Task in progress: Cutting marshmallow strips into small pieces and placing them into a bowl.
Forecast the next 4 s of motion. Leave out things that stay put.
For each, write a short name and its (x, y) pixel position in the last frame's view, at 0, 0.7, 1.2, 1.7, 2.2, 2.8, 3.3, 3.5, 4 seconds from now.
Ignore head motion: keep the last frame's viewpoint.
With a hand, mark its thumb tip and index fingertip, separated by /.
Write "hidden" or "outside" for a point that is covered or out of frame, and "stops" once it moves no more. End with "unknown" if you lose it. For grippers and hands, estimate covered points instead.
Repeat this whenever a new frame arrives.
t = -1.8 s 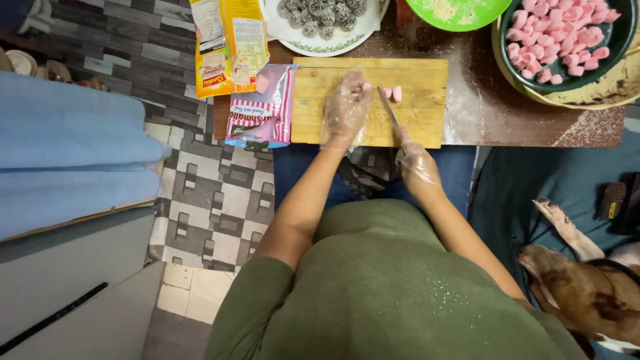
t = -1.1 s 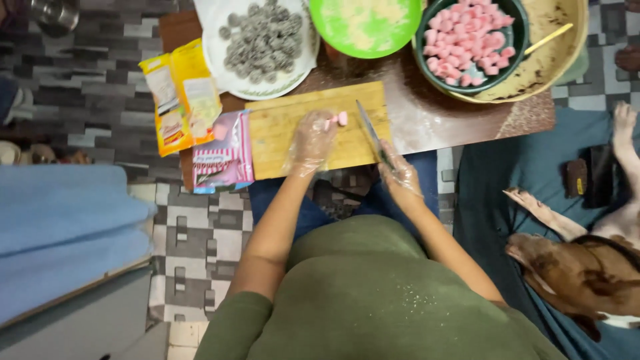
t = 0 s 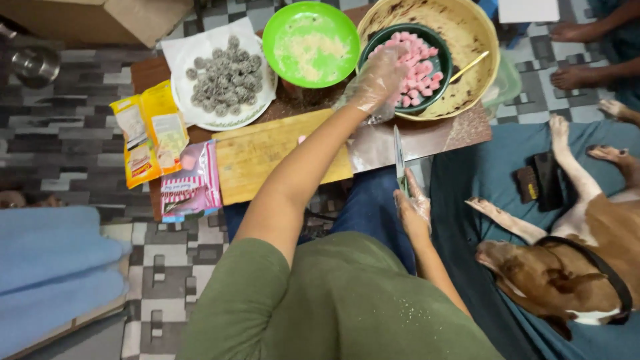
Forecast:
kitchen knife: (400, 163) (334, 155) (324, 159) (312, 160) (315, 161) (309, 160) (309, 160) (309, 162) (315, 163)
pink marshmallow chunk: (302, 139) (302, 139) (296, 141) (290, 143) (290, 144) (288, 145) stops
left hand: (404, 64)/(409, 49) (307, 148)/(303, 135) (291, 151)/(292, 146) (291, 146)/(289, 141) (292, 146)/(290, 140) (291, 144)/(289, 142) (290, 144)/(288, 146) stops
right hand: (396, 190)/(407, 170) (341, 184)/(343, 160) (334, 184)/(334, 160) (323, 183)/(322, 161) (326, 184)/(325, 161) (322, 185)/(317, 160) (319, 185)/(319, 161) (320, 186)/(317, 163) (328, 187)/(322, 164)

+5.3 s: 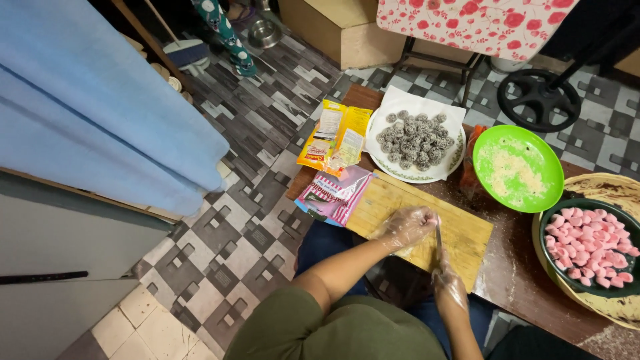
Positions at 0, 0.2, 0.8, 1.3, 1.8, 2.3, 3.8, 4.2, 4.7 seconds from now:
kitchen knife: (439, 243) (438, 249) (441, 249) (455, 260) (481, 296) (509, 335) (429, 227) stops
left hand: (435, 221)/(436, 223) (432, 220)/(436, 226) (439, 219)/(436, 222) (435, 217)/(435, 211) (461, 228)/(462, 227) outside (339, 202)/(341, 205) (344, 206)/(345, 210) (352, 203)/(351, 211)
right hand: (440, 273)/(444, 247) (438, 285)/(444, 255) (438, 271)/(441, 241) (449, 291)/(459, 270) (468, 324)/(483, 307) outside/(513, 348) (432, 259)/(438, 237) stops

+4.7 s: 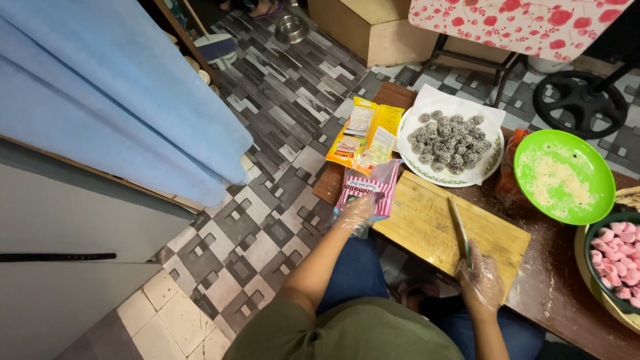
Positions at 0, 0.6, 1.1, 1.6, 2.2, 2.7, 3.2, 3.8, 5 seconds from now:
kitchen knife: (461, 232) (462, 231) (461, 231) (461, 232) (463, 234) (462, 234) (489, 239) (460, 262) (455, 265)
large pink marshmallow: hidden hidden hidden hidden hidden (342, 200) (434, 230) (448, 239) (448, 236)
left hand: (380, 202)/(378, 210) (373, 218)/(378, 202) (365, 206)/(365, 204) (362, 214)/(354, 216) (362, 216)/(346, 220) (356, 206)/(347, 199) (428, 221)/(432, 222) (450, 251)/(449, 234) (449, 243)/(445, 216)
right hand: (463, 262)/(472, 241) (463, 264)/(473, 242) (463, 263)/(471, 244) (462, 264)/(471, 243) (464, 266)/(472, 246) (463, 267)/(472, 247) (498, 279)/(498, 261) (455, 295)/(467, 275) (463, 305)/(462, 298)

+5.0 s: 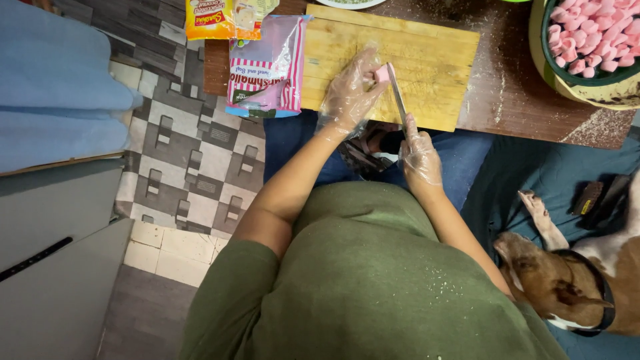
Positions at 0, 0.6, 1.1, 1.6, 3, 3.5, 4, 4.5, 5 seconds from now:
kitchen knife: (400, 102) (394, 99) (387, 82) (395, 104) stops
left hand: (386, 82)/(372, 48) (383, 79)/(373, 46) (381, 74)/(376, 54) (378, 72)/(359, 32) (379, 78)/(372, 50) (384, 79)/(376, 60) (385, 75)/(379, 59) (382, 80)/(375, 69) (382, 82)/(375, 70)
right hand: (415, 141)/(414, 134) (406, 144)/(403, 112) (400, 127)/(394, 90) (405, 144)/(404, 116) stops

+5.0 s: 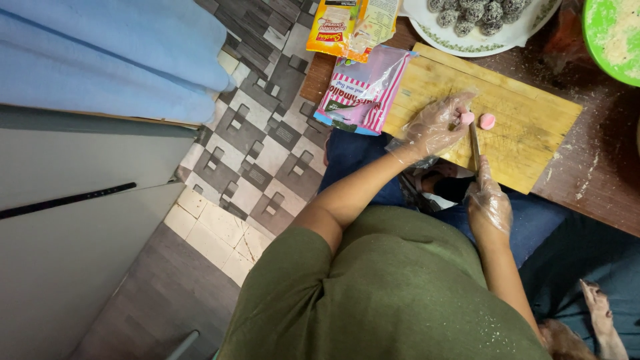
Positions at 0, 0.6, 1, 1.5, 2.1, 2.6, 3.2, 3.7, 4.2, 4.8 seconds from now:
kitchen knife: (475, 150) (476, 150) (477, 150) (476, 151) (476, 151) (475, 151) (475, 151) (504, 143) (474, 146) (464, 147)
left hand: (470, 125)/(466, 112) (468, 126)/(469, 108) (466, 124)/(474, 99) (466, 123)/(472, 101) (466, 128)/(472, 104) (466, 128)/(470, 108) (464, 128)/(467, 111) (467, 124)/(462, 117) (458, 124)/(466, 95) (461, 122)/(464, 92)
right hand: (473, 188)/(481, 158) (473, 187)/(482, 159) (474, 188)/(482, 158) (473, 188)/(482, 158) (474, 188)/(482, 159) (473, 188)/(481, 159) (473, 188)/(480, 159) (489, 181)/(505, 157) (478, 186)/(481, 165) (483, 189)/(473, 160)

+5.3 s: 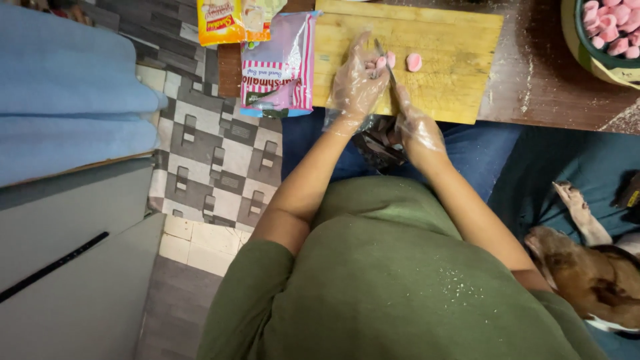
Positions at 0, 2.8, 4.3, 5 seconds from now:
kitchen knife: (392, 77) (381, 98) (384, 100) (374, 101)
large pink marshmallow: (382, 62) (360, 66) (350, 74) (355, 74)
left hand: (386, 66)/(365, 33) (358, 67)/(366, 66) (351, 81)/(350, 61) (356, 78)/(348, 73)
right hand: (420, 114)/(397, 94) (392, 134)/(391, 102) (397, 139)/(395, 108) (391, 139)/(386, 109)

